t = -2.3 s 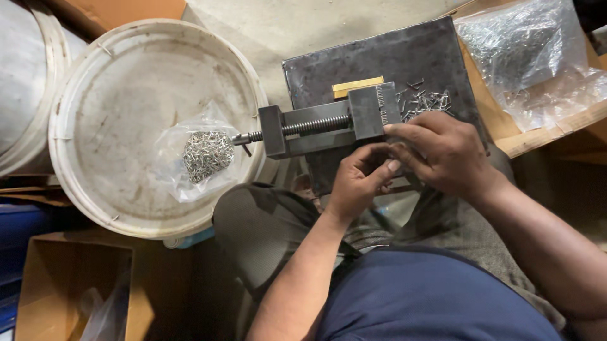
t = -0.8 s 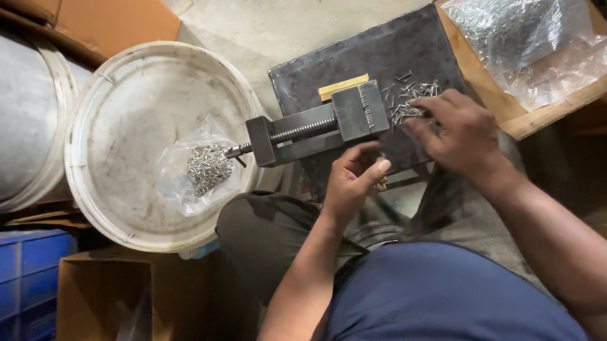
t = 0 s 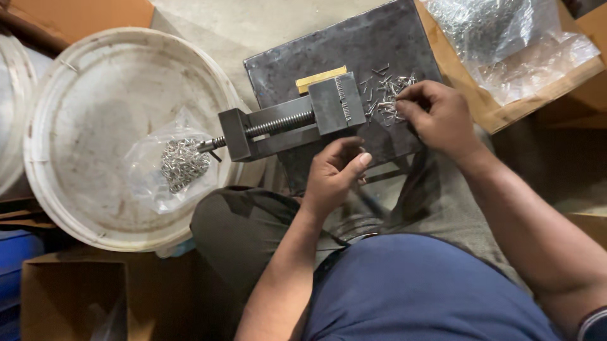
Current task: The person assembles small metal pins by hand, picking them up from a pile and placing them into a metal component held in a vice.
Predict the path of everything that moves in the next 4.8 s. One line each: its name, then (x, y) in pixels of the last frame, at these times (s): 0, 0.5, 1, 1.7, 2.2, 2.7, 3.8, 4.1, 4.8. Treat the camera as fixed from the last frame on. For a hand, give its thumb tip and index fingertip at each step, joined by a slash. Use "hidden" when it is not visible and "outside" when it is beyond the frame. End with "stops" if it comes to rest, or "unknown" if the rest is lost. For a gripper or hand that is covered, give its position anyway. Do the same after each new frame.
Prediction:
small metal pin: (396, 101) (398, 116) (368, 145) (353, 115) hidden hidden hidden hidden hidden
small metal pin: hidden hidden hidden hidden hidden (402, 119) (399, 139) (400, 139) (395, 134)
left hand: (366, 158)/(365, 144) (373, 156)/(373, 143) (360, 151)/(369, 158) (366, 148)/(370, 140) (364, 149)/(367, 139) (363, 153)/(365, 145) (361, 157)/(360, 144) (362, 158)/(360, 143) (368, 161)/(367, 147)
right hand: (400, 103)/(401, 97) (407, 112)/(405, 109) (376, 149)/(374, 142) (360, 120)/(361, 112) (392, 104)/(391, 99) (408, 123)/(407, 116) (406, 146)/(406, 138) (404, 147)/(405, 136) (398, 139)/(401, 133)

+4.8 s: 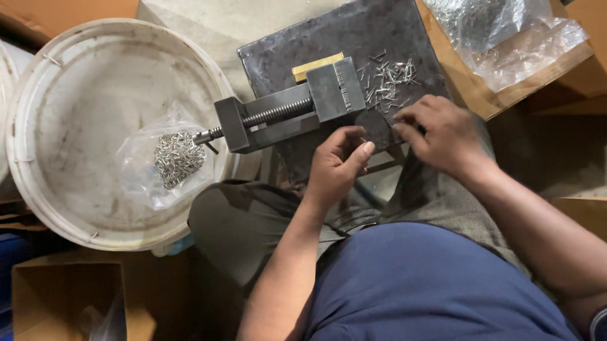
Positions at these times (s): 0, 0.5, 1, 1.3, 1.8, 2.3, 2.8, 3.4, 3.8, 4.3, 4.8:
small metal pin: (395, 121) (378, 136) (369, 135) (358, 107) (354, 101) (352, 102) (350, 101) hidden hidden hidden hidden
small metal pin: hidden hidden hidden hidden hidden hidden hidden (397, 109) (385, 115) (390, 131) (390, 143)
left hand: (369, 148)/(367, 135) (371, 145)/(370, 133) (361, 139)/(371, 143) (364, 137)/(366, 118) (369, 141)/(368, 116) (369, 141)/(367, 116) (370, 142)/(367, 115) (371, 147)/(370, 147) (369, 146)/(369, 140) (369, 146)/(370, 140) (374, 146)/(375, 137)
right hand: (398, 126)/(401, 120) (386, 134)/(389, 134) (376, 136)/(375, 130) (369, 106)/(368, 99) (363, 103)/(362, 95) (361, 105)/(360, 96) (359, 108)/(357, 96) (402, 118)/(401, 108) (392, 135)/(388, 115) (403, 148)/(392, 132) (398, 146)/(403, 138)

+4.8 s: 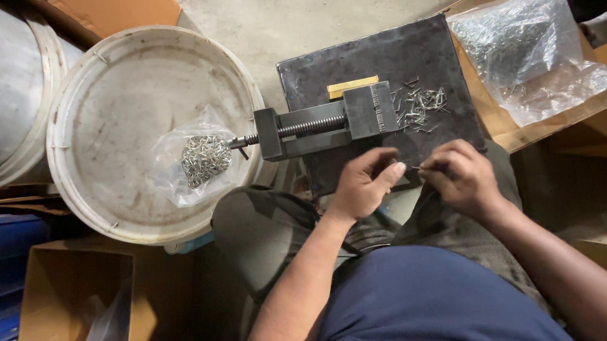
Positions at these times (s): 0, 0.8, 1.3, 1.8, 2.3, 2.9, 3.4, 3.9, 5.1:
small metal pin: (414, 168) (395, 132) (387, 130) (386, 127) hidden hidden hidden hidden hidden
small metal pin: hidden hidden hidden hidden hidden (425, 131) (431, 127) (414, 147) (387, 128)
left hand: (400, 168)/(400, 160) (381, 152)/(391, 149) (393, 157)/(396, 147) (393, 158)/(396, 148) (392, 160)/(396, 147) (391, 165)/(392, 156) (391, 166)/(391, 156) (399, 166)/(403, 160) (403, 166)/(402, 143)
right hand: (422, 171)/(428, 164) (403, 133)/(407, 126) (395, 133)/(399, 122) (395, 131)/(396, 122) (390, 133)/(390, 123) (440, 132)/(440, 125) (438, 131)/(440, 122) (420, 147)/(426, 143) (394, 133)/(396, 122)

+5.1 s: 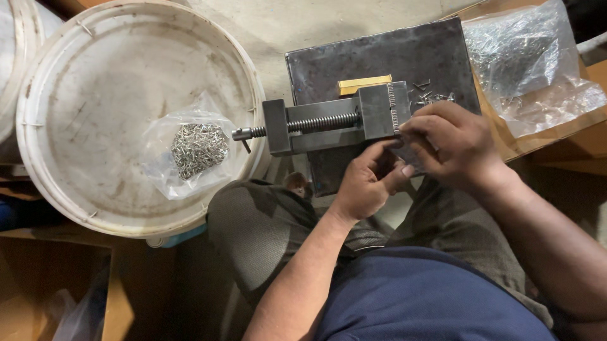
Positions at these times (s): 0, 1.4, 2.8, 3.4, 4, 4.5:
small metal pin: hidden (430, 129) (404, 129) (396, 128) hidden hidden
left hand: (410, 172)/(409, 147) (406, 175)/(404, 160) (408, 170)/(410, 152) (411, 172)/(410, 147) (408, 178)/(405, 144) (402, 182)/(397, 141)
right hand: (406, 138)/(409, 126) (434, 129)/(439, 127) (412, 133)/(415, 124) (404, 134)/(407, 125) (433, 146)/(434, 138) (425, 156)/(429, 145)

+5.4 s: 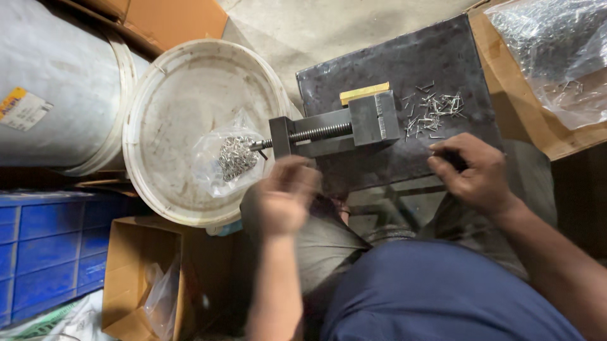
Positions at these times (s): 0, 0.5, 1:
left hand: (311, 172)/(307, 163) (246, 100)/(265, 106) (215, 102)/(227, 101)

